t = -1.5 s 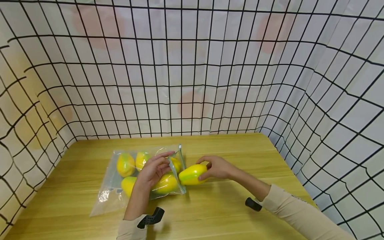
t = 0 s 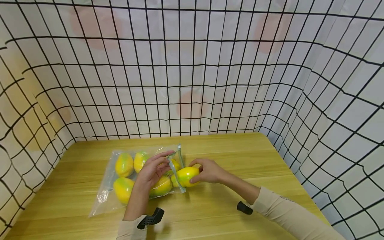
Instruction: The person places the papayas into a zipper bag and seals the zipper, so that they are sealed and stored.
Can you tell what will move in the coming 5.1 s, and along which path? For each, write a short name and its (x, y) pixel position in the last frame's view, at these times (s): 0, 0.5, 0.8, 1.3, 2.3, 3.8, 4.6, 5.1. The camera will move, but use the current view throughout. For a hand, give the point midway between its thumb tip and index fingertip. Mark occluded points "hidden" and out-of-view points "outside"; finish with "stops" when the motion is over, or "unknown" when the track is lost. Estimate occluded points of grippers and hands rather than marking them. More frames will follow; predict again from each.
yellow-green papaya: (186, 177) (184, 178) (182, 180) (177, 181) (172, 181) (167, 182) stops
yellow-green papaya: (160, 187) (160, 187) (155, 188) (148, 190) (139, 191) (130, 191) stops
yellow-green papaya: (124, 190) (124, 190) (122, 190) (119, 190) (114, 189) (108, 189) stops
right hand: (192, 174) (190, 175) (188, 176) (186, 175) (182, 176) (180, 176) (189, 168) (193, 166)

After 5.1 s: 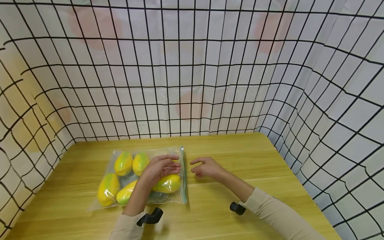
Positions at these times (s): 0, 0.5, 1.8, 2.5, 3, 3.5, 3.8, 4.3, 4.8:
left hand: (179, 158) (181, 159) (180, 139) (181, 146) stops
right hand: (193, 167) (194, 165) (194, 162) (193, 159) (193, 158) (189, 149) (186, 147) (183, 146) (183, 145)

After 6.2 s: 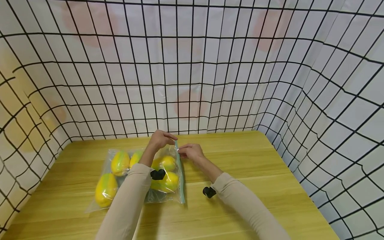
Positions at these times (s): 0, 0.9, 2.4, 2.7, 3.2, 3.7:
left hand: (178, 141) (177, 137) (175, 135) stops
right hand: (181, 149) (183, 160) (187, 184) (187, 191) (189, 195) (189, 196)

